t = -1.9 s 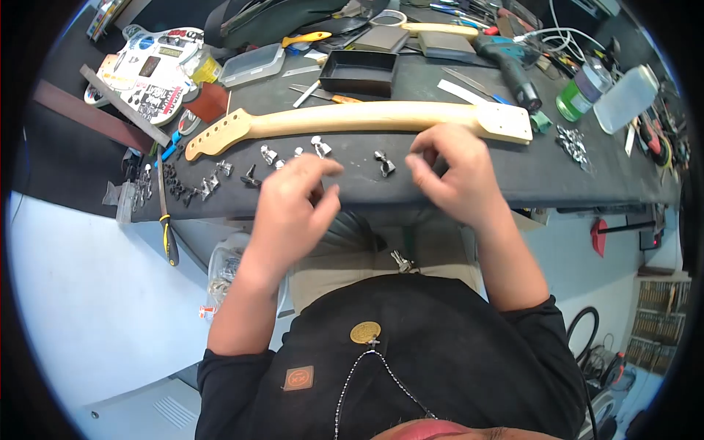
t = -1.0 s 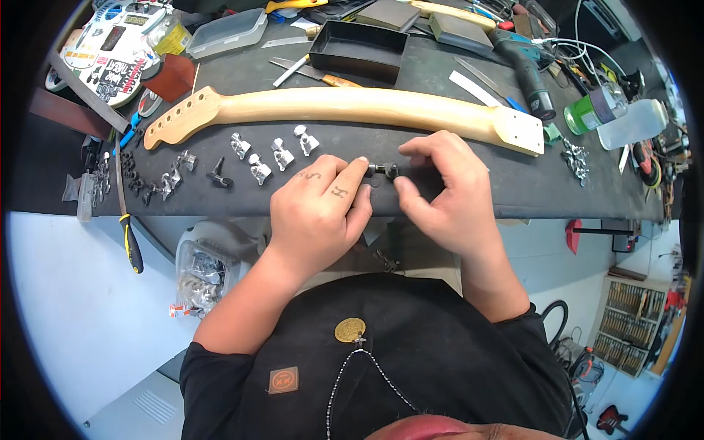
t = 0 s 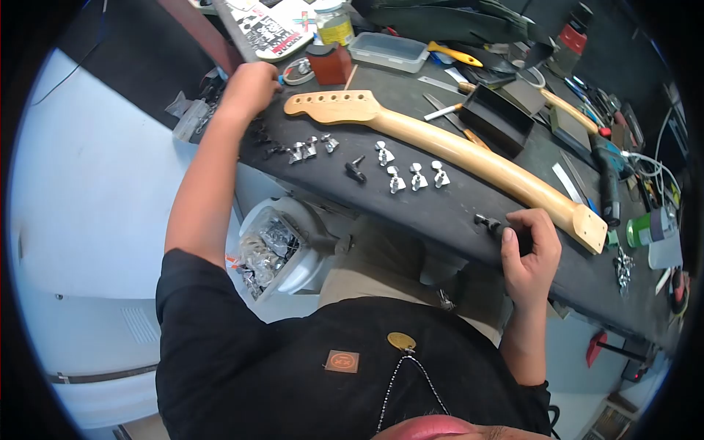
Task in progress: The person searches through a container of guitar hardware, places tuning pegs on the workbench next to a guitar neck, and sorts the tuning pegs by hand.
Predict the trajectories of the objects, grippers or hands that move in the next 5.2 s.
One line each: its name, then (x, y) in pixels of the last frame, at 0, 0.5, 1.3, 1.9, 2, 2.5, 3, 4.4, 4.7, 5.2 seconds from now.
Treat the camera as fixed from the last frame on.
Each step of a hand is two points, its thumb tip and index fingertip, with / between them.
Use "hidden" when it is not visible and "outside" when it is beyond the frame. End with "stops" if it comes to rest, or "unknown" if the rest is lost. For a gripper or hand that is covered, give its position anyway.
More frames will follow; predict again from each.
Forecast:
black tuning peg: (487, 222) (487, 222) (524, 230) (520, 231) stops
black tuning peg: hidden hidden (489, 228) (488, 210) stops
black tuning peg: hidden hidden hidden hidden hidden (241, 103) (498, 194) (483, 220) stops
left hand: (276, 84)/(273, 79) (458, 238)/(472, 230) (481, 232)/(486, 218) (241, 96)/(239, 91) (244, 107)/(241, 105) (232, 97)/(227, 96) (496, 187)/(493, 178) (452, 243)/(469, 235) stops
right hand: (509, 233)/(515, 221) (526, 229)/(527, 218) (536, 235)/(538, 229) (539, 233)/(543, 222) (540, 232)/(543, 221) (542, 233)/(544, 224) (554, 237)/(554, 231) (543, 240)/(546, 232) (535, 240)/(541, 230) (525, 235)/(531, 227)

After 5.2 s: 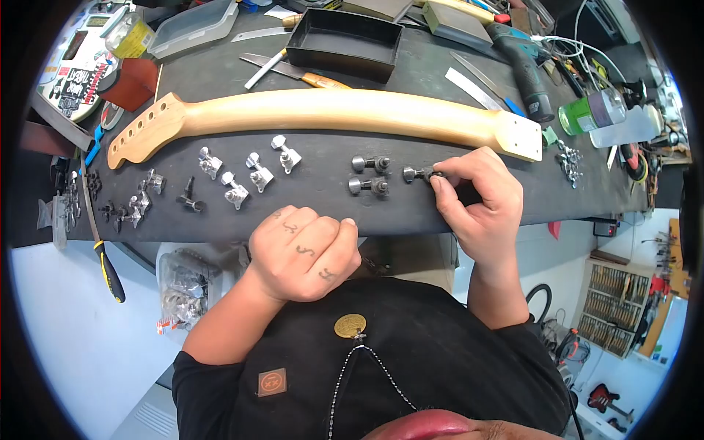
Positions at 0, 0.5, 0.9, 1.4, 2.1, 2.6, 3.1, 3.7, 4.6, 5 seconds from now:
black tuning peg: (421, 174) (420, 175) (420, 175) (420, 175) (431, 164) (439, 156) stops
black tuning peg: hidden hidden hidden hidden hidden hidden hidden hidden (87, 210) (138, 212)
left hand: (340, 230)/(350, 222) (335, 255)/(336, 243) (42, 236)/(44, 225) (92, 170)/(84, 173) (450, 232)/(433, 233) (445, 206)/(428, 210) (378, 203)/(347, 186) (42, 272)/(47, 272) (82, 215)/(81, 211) (321, 296)/(322, 291)
right hand: (436, 181)/(441, 171) (448, 176)/(450, 159) (463, 162)/(459, 148) (463, 166)/(460, 155) (482, 180)/(483, 169) (459, 174)/(460, 162) (491, 169)/(484, 156) (446, 206)/(445, 195) (474, 203)/(471, 180) (500, 193)/(496, 175)

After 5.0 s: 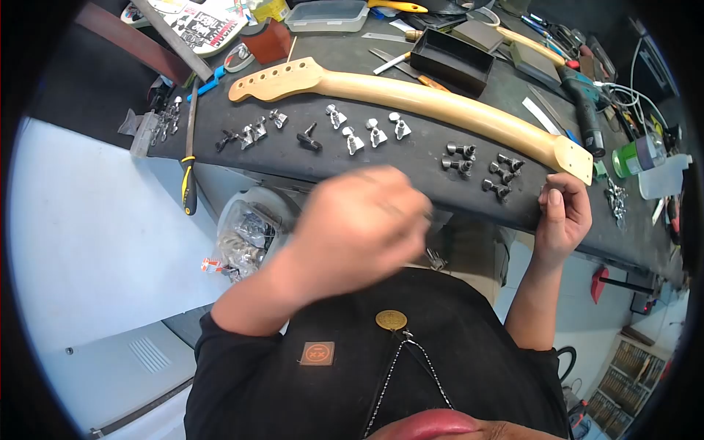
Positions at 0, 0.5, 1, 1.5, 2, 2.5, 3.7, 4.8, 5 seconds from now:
black tuning peg: (258, 131) (379, 161) (498, 205) (492, 200) stops
black tuning peg: (309, 140) (309, 140) (309, 140) (309, 140) (309, 140) (309, 162) (393, 250) (535, 183) (533, 183)
left hand: (410, 222)/(416, 212) (494, 223)/(498, 215) (497, 213)/(505, 208) (457, 222)/(471, 205) (310, 149)/(294, 132) (309, 168)/(302, 153) (377, 269)/(369, 236) (428, 264)/(436, 247) (376, 257)/(381, 244)
right hand: (552, 192)/(551, 178) (551, 189)/(550, 179) (542, 192)/(543, 186) (540, 192)/(543, 187) (542, 190)/(541, 183) (538, 190)/(537, 184) (395, 283)/(392, 279) (540, 191)/(545, 183) (544, 191)/(553, 176)

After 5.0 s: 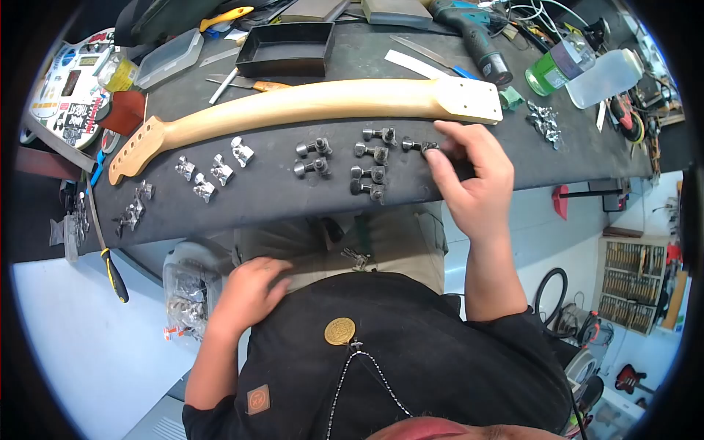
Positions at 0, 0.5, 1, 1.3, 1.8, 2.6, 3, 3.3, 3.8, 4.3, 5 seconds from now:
black tuning peg: (121, 224) (121, 224) (121, 224) (121, 224) (121, 224) (121, 224) (121, 224) (121, 224) (121, 224) (121, 224) (90, 246)
left hand: (286, 283)/(287, 268) (271, 321)/(255, 279) (270, 322)/(254, 284) unknown
right hand: (434, 152)/(439, 131) (480, 139)/(478, 146) (464, 137)/(468, 147) (467, 137)/(470, 140) (468, 137)/(468, 136) (468, 137)/(464, 135) (481, 150)/(472, 146) (259, 286)/(248, 287) (278, 249)/(288, 258) stops

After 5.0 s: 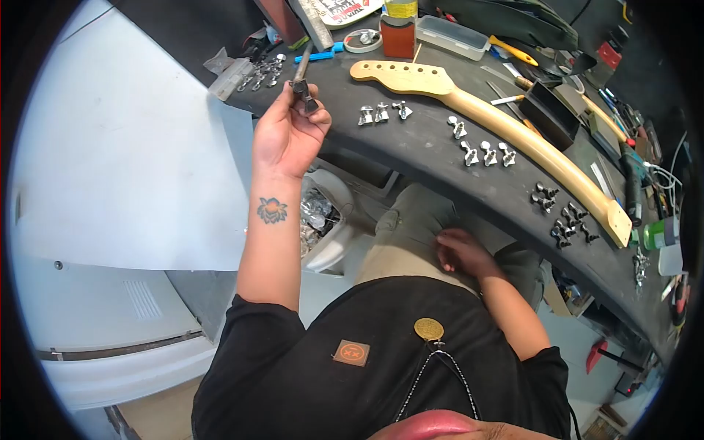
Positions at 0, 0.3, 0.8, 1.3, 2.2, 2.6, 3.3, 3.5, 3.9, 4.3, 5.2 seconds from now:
black tuning peg: (546, 191) (546, 191) (546, 191) (546, 191) (516, 143) (448, 71) (417, 83) (410, 86) (395, 93) (395, 93) hidden
black tuning peg: (541, 201) (541, 201) (541, 201) (536, 178) (502, 162) (435, 86) (407, 98) (400, 101) (386, 108) (386, 108) hidden
black tuning peg: (305, 96) (317, 98) (336, 103) (336, 103) (336, 103) (336, 103) (336, 103) hidden hidden hidden hidden
left hand: (283, 84)/(293, 83) (320, 79)/(317, 78) (527, 174)/(524, 159) (553, 173)/(547, 167) (510, 118)/(535, 132) (442, 67)/(447, 57) (320, 38)/(318, 29) (511, 160)/(513, 142) (510, 275)/(526, 263) (410, 265)/(403, 256) (307, 224)/(310, 196)
right hand: (438, 236)/(440, 246) (436, 239)/(433, 247) (432, 236)/(428, 244) (435, 238)/(430, 245) (432, 237)/(429, 241) (437, 234)/(434, 242) (439, 232)/(434, 233) (434, 229)/(432, 235) (431, 234)/(429, 234) (435, 238)/(434, 234) (453, 227)/(454, 234)

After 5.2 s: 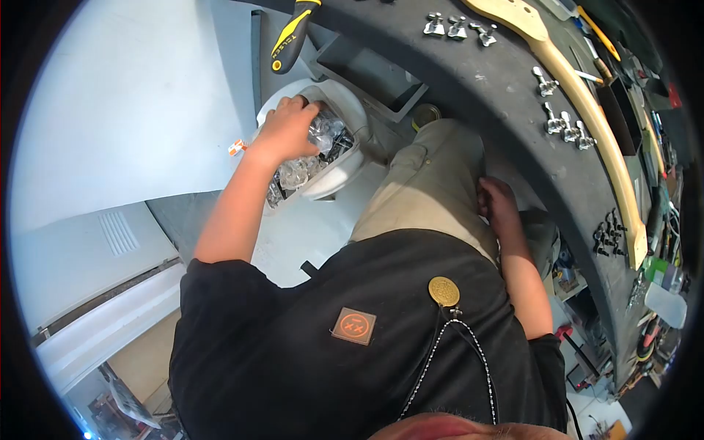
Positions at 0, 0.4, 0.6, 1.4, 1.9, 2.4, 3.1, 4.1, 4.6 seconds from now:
clear bag of chrome hardware: (322, 129) (304, 126) (262, 145) (269, 144) (273, 144) (253, 161) (254, 162) (271, 143) (298, 113)
crumpled yellowish plastic parts bag: (298, 167) (298, 167) (298, 167) (298, 167) (298, 167) (298, 167) (273, 134) (291, 150) (301, 119)
left hand: (309, 146)/(317, 111) (290, 135)/(286, 118) (256, 164)/(249, 145) (310, 142)/(317, 125) (271, 154)/(271, 136) (251, 176)/(244, 161) (245, 174)/(234, 160) (267, 155)/(258, 146) (293, 133)/(286, 121)
right hand: (481, 180)/(479, 187) (482, 178)/(480, 186) (481, 179)/(481, 186) (408, 151)/(414, 151) (407, 151)/(413, 151) (395, 147)/(398, 144) (289, 182)/(277, 148) (303, 151)/(295, 116) (314, 101)/(303, 84)

